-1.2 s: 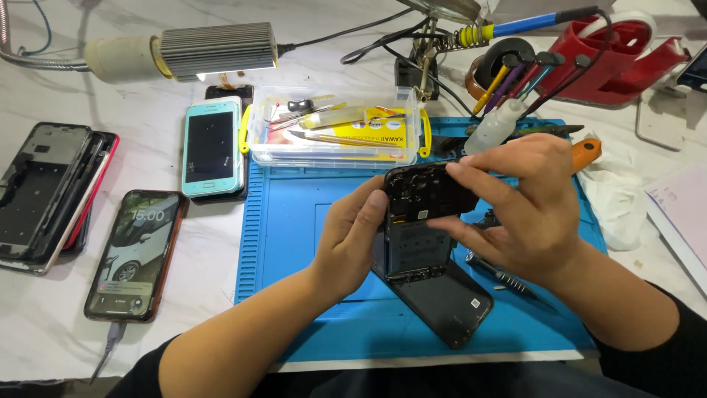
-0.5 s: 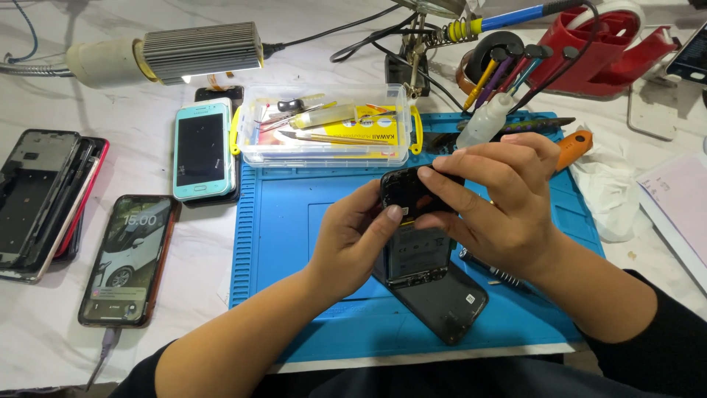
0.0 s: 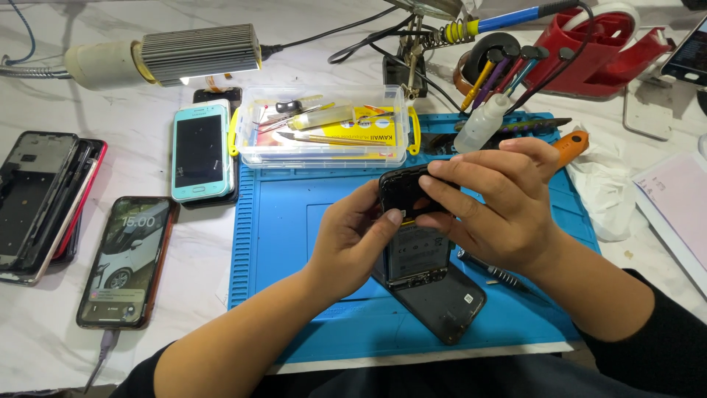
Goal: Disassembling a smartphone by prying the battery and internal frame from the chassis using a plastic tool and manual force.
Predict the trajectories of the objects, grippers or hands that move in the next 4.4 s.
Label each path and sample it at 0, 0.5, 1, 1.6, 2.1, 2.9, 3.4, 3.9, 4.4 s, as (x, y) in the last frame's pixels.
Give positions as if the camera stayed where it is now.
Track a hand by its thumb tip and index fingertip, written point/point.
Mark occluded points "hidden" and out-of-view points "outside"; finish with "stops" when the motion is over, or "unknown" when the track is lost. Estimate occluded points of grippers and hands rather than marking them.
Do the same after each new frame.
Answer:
black smartphone with exposed battery: (418, 226) (419, 226) (430, 228) (465, 266) (475, 274) (464, 288) (434, 219) (432, 217) (436, 272)
left hand: (398, 212)/(415, 189) (401, 211)/(415, 192) (409, 217)/(422, 197) (443, 266)/(448, 255) (446, 285)/(462, 267) (440, 284)/(467, 271) (413, 224)/(410, 215) (414, 221)/(405, 221) (429, 230)/(425, 248)
right hand: (421, 217)/(422, 181) (421, 215)/(426, 181) (442, 204)/(439, 215) (495, 283)/(504, 251) (491, 287)/(495, 277) (473, 302)/(456, 283) (456, 217)/(458, 203) (466, 214)/(458, 197) (457, 220)/(453, 231)

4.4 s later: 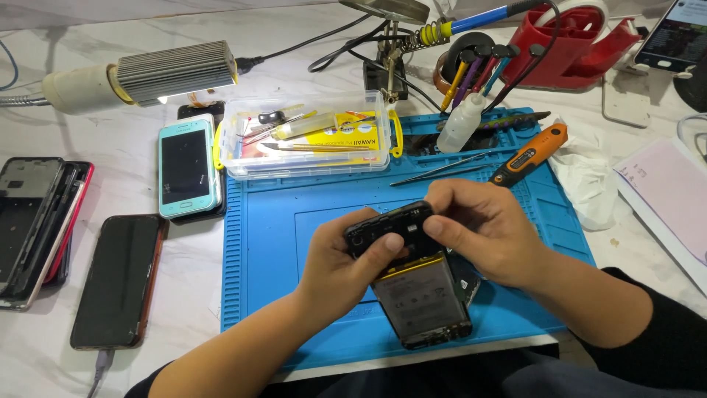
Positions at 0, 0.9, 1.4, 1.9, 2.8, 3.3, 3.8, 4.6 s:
black smartphone with exposed battery: (411, 273) (397, 277) (412, 242) (419, 266) (430, 284) (425, 284) (427, 275) (414, 278)
left hand: (401, 233)/(399, 250) (386, 222)/(393, 254) (378, 207)/(400, 218) (392, 220)/(408, 234) (420, 265)/(386, 284) (419, 267)/(390, 287) (407, 259)/(392, 277) (409, 244)/(417, 238)
right hand: (429, 221)/(426, 232) (455, 190)/(414, 224) (428, 199)/(423, 187) (428, 198)/(425, 202) (423, 240)/(426, 246) (423, 256)/(424, 252) (438, 237)/(419, 237) (422, 252)/(436, 280)

